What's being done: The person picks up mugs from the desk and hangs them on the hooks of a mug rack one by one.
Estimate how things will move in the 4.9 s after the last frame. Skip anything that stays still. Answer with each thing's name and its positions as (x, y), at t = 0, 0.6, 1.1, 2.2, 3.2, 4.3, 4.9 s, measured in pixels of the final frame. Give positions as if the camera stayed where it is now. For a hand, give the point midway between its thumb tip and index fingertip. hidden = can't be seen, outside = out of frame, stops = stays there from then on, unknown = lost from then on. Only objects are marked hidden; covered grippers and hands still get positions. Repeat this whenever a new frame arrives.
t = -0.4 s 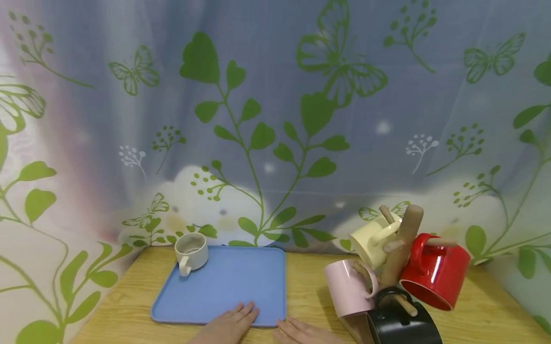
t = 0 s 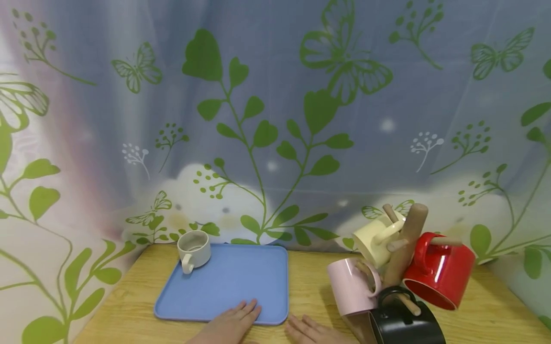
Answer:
small white ribbed mug: (195, 250) (195, 250) (194, 250) (225, 258) (315, 267) (369, 246) (395, 257)
left hand: (263, 318) (242, 289) (193, 266) (222, 257) (313, 262) (393, 251) (398, 250)
right hand: (292, 338) outside outside (305, 323) (425, 241) stops

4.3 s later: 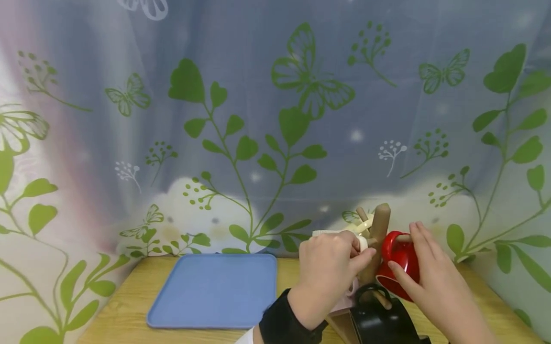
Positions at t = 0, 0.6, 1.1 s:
small white ribbed mug: (337, 245) (360, 253) hidden

